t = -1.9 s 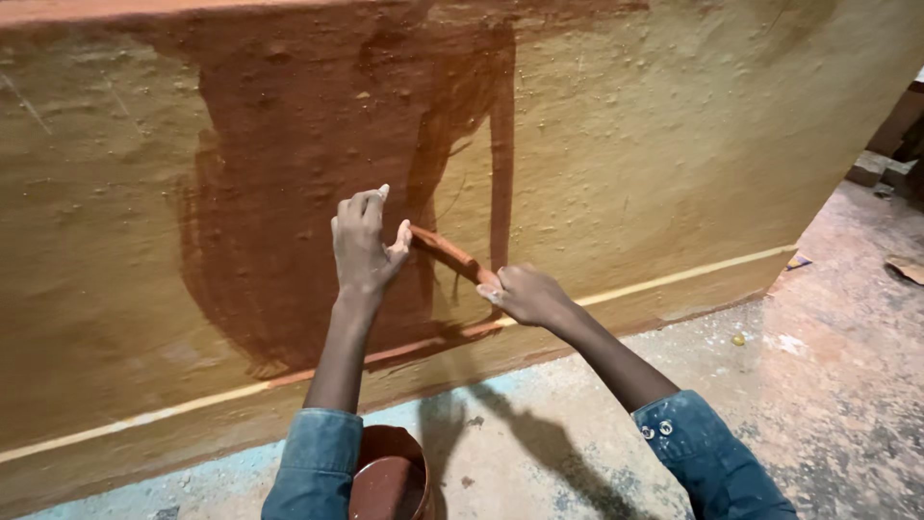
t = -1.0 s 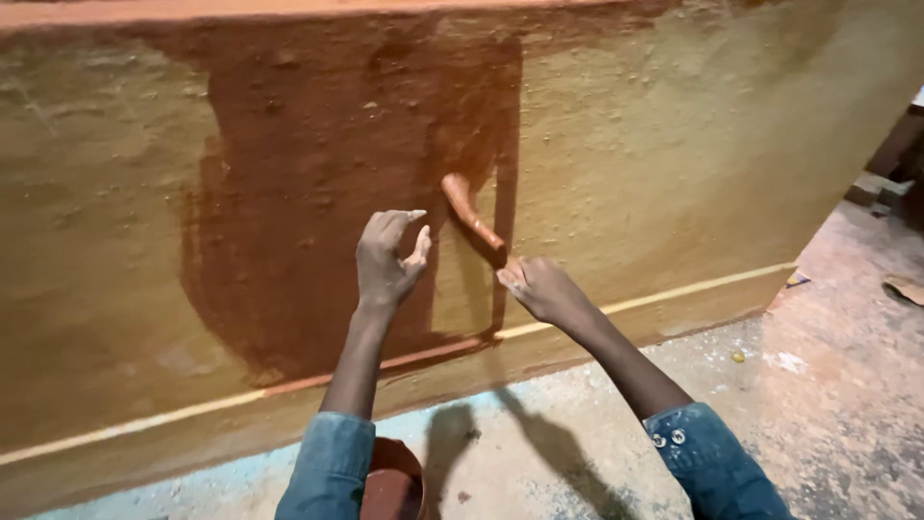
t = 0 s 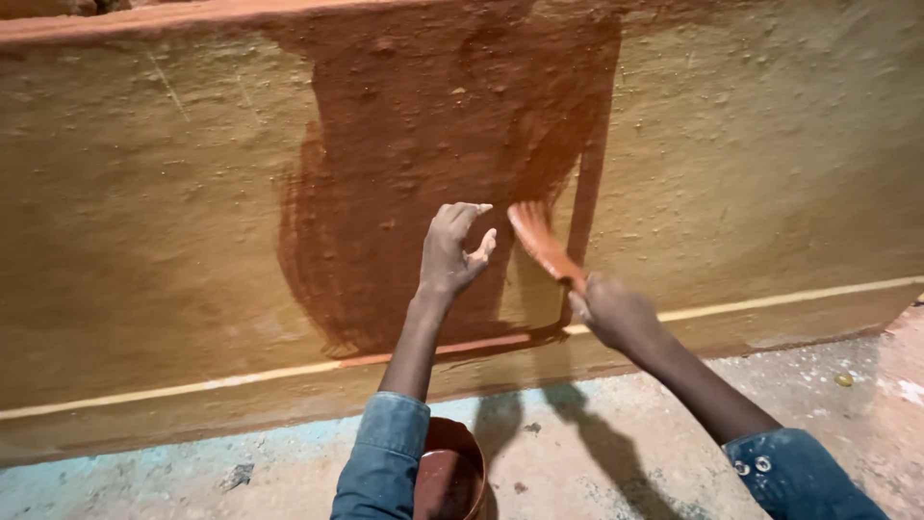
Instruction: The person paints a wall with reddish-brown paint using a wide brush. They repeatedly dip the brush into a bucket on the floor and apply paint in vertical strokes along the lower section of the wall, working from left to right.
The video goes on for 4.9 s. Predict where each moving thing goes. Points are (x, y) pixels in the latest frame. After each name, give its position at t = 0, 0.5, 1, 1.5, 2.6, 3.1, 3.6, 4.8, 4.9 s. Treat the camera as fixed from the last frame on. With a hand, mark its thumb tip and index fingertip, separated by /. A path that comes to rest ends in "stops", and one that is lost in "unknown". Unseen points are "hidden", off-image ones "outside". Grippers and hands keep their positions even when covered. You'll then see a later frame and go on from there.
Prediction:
wide paint brush: (556, 260) (563, 257) (622, 188) (543, 273) (534, 276) (600, 256) (547, 280) (588, 251) (579, 271)
left hand: (491, 233)/(486, 207) (497, 252)/(494, 227) (503, 263)/(503, 237) (488, 228)/(488, 194) (495, 238)/(488, 189) (501, 252)/(495, 200) (507, 251)/(500, 196) (502, 260)/(484, 189) (506, 260)/(490, 188)
right hand: (575, 297)/(592, 299) (591, 282)/(601, 293) (640, 243)/(649, 237) (561, 305)/(579, 312) (543, 320)/(555, 313) (595, 300)/(600, 294) (546, 323)/(551, 320) (592, 290)/(602, 289) (588, 309)/(600, 314)

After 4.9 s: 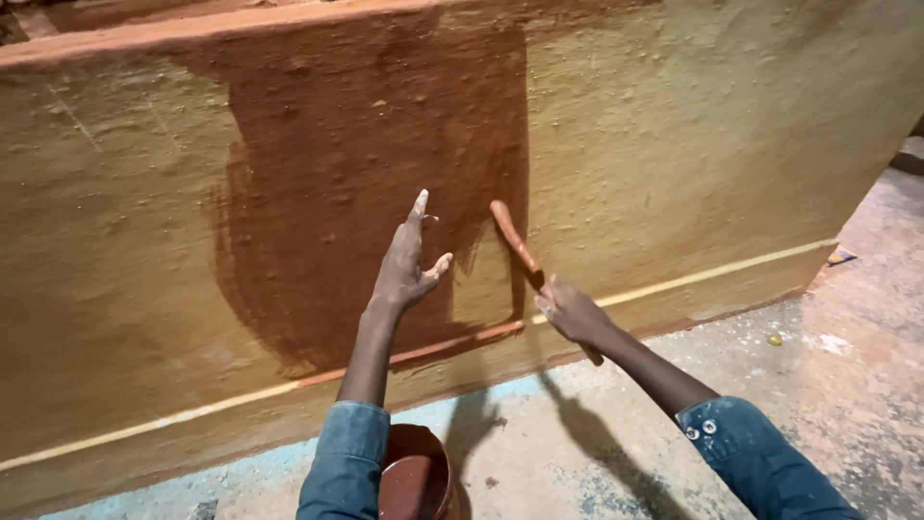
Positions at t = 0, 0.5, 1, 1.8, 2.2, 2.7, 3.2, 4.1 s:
wide paint brush: (525, 260) (527, 334) (565, 199) (543, 343) (541, 338) (548, 272) (548, 236) (521, 268)
left hand: (449, 259)/(421, 189) (455, 262)/(431, 195) (448, 269)/(432, 206) (466, 281)/(459, 224) (486, 293)/(485, 236) (472, 304)/(469, 243) (473, 300)/(468, 240) (443, 298)/(434, 240)
right hand: (538, 296)/(550, 300) (546, 352)/(557, 359) (575, 243)/(584, 252) (560, 361)/(579, 367) (550, 358)/(563, 366) (562, 294)/(569, 311) (558, 266)/(569, 280) (538, 292)/(552, 302)

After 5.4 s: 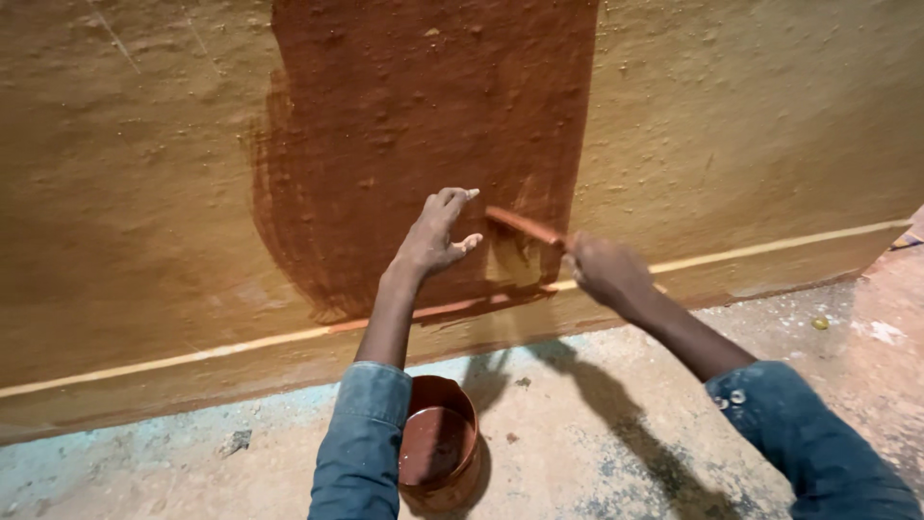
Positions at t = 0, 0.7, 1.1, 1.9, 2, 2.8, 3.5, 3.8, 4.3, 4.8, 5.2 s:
wide paint brush: (543, 234) (536, 268) (529, 309) (543, 216) (546, 202) (530, 313) (559, 215) (535, 224) (515, 285) (529, 281) (612, 185)
left hand: (477, 243)/(474, 193) (470, 271)/(472, 225) (477, 283)/(484, 237) (461, 266)/(449, 226) (457, 270)/(449, 231) (471, 279)/(455, 252) (464, 277)/(455, 246) (448, 266)/(450, 245) (451, 289)/(446, 278) (450, 297)/(442, 276) (453, 296)/(446, 281)
right hand: (570, 254)/(584, 258) (559, 306)/(562, 300) (557, 336)/(561, 334) (558, 255)/(574, 243) (559, 250)/(577, 233) (552, 335)/(555, 335) (571, 259)/(589, 244) (552, 271)/(565, 248) (534, 320)/(538, 311) (549, 304)/(561, 296) (620, 241)/(647, 206)

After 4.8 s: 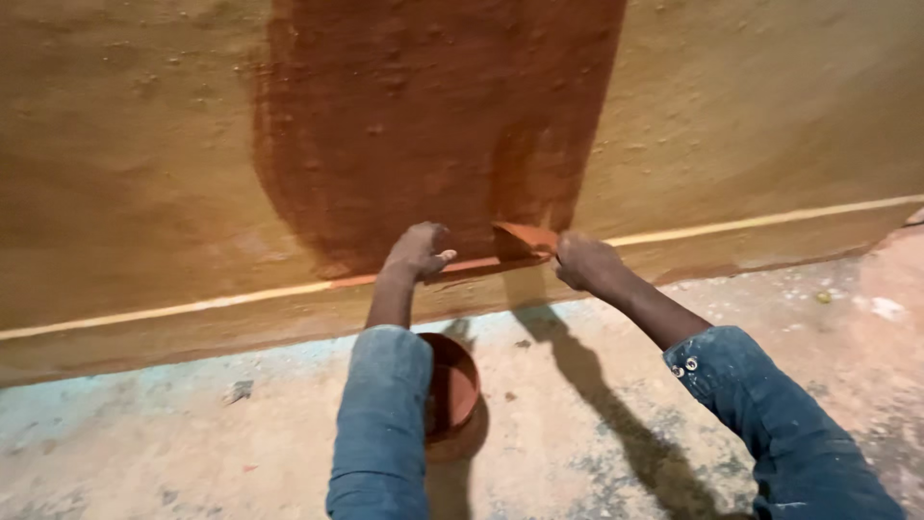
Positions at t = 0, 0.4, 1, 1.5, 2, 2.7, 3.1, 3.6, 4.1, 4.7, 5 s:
wide paint brush: (536, 241) (625, 138) (536, 261) (550, 269) (607, 182) (563, 248) (562, 267) (568, 200) (578, 188) (573, 313) (557, 264)
left hand: (455, 256)/(447, 235) (458, 256)/(451, 241) (463, 276)/(460, 259) (466, 267)/(467, 261) (472, 260)/(473, 254) (453, 277)/(458, 276) (459, 283)/(465, 277) (479, 281)/(484, 275) (468, 271)/(490, 238) (492, 289)/(499, 278) (495, 288)/(502, 279)
right hand: (555, 264)/(568, 256) (631, 197)/(660, 161) (553, 296)/(555, 294) (574, 296)/(566, 280) (609, 228)/(632, 211) (578, 283)/(583, 286) (581, 290)/(591, 285) (587, 227)/(598, 230) (585, 220)/(596, 227) (586, 328)/(592, 326) (572, 278)/(584, 280)

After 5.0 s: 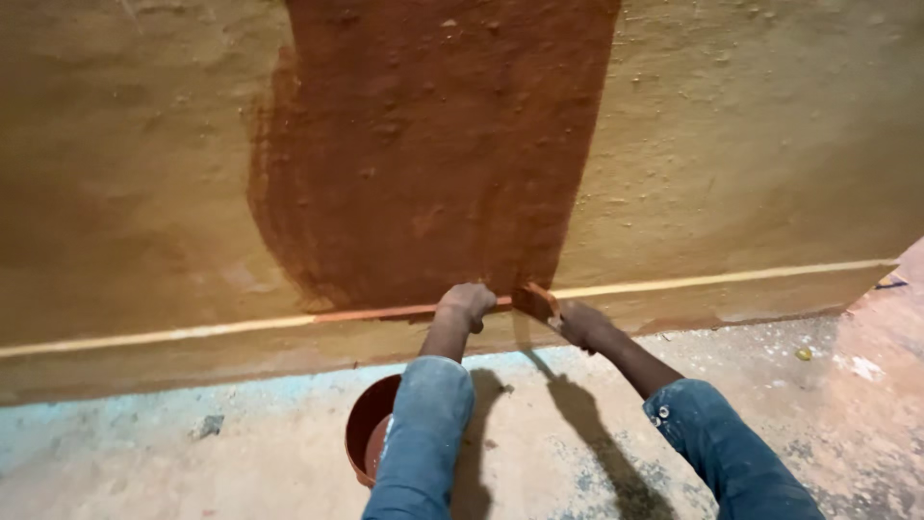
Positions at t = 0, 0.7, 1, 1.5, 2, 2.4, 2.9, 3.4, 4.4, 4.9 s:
wide paint brush: (540, 305) (517, 243) (497, 316) (546, 224) (514, 122) (463, 116) (542, 168) (475, 328) (407, 401) (393, 399)
left hand: (475, 325)/(483, 316) (430, 297)/(443, 245) (436, 281)/(435, 277) (511, 172)/(519, 165) (429, 158)/(429, 144) (333, 308)/(332, 293) (406, 373)/(407, 286) (355, 406)/(367, 331) (355, 443)/(357, 402) (336, 430)/(344, 403)
right hand: (553, 320)/(566, 323) (542, 285)/(548, 266) (533, 325)/(527, 314) (575, 226)/(586, 207) (517, 189)/(532, 186) (474, 173)/(483, 158) (529, 218)/(554, 232) (492, 355)/(519, 355) (443, 414)/(444, 393) (412, 390)/(416, 394)

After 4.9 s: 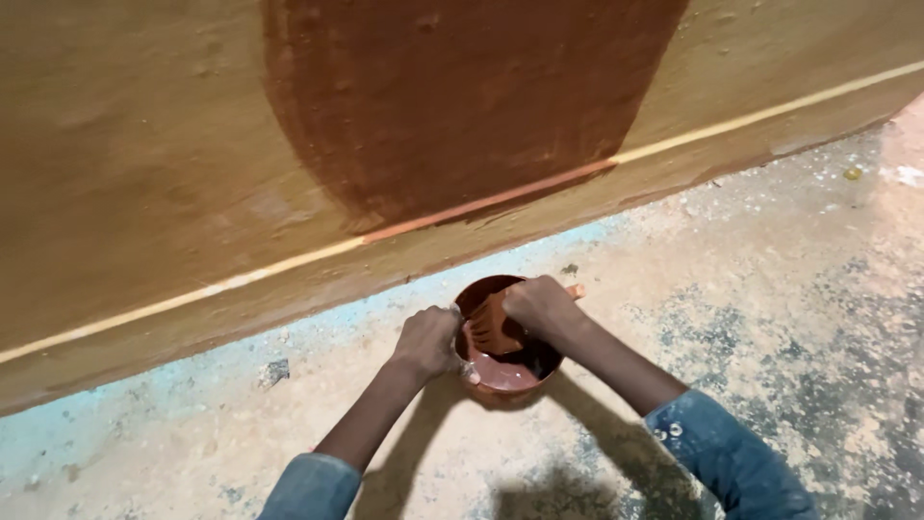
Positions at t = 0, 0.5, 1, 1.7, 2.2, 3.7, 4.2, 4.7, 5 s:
wide paint brush: (500, 321) (565, 303) (607, 277) (426, 110) outside outside outside outside outside
left hand: (456, 368)/(453, 339) (482, 368)/(444, 292) (480, 366)/(429, 290) (223, 216)/(134, 178) (121, 44)/outside (130, 60)/outside (203, 57)/outside (217, 62)/outside (160, 77)/outside
right hand: (518, 307)/(523, 310) (605, 301)/(589, 310) (654, 282)/(669, 273) (463, 166)/(482, 198) outside outside outside outside outside

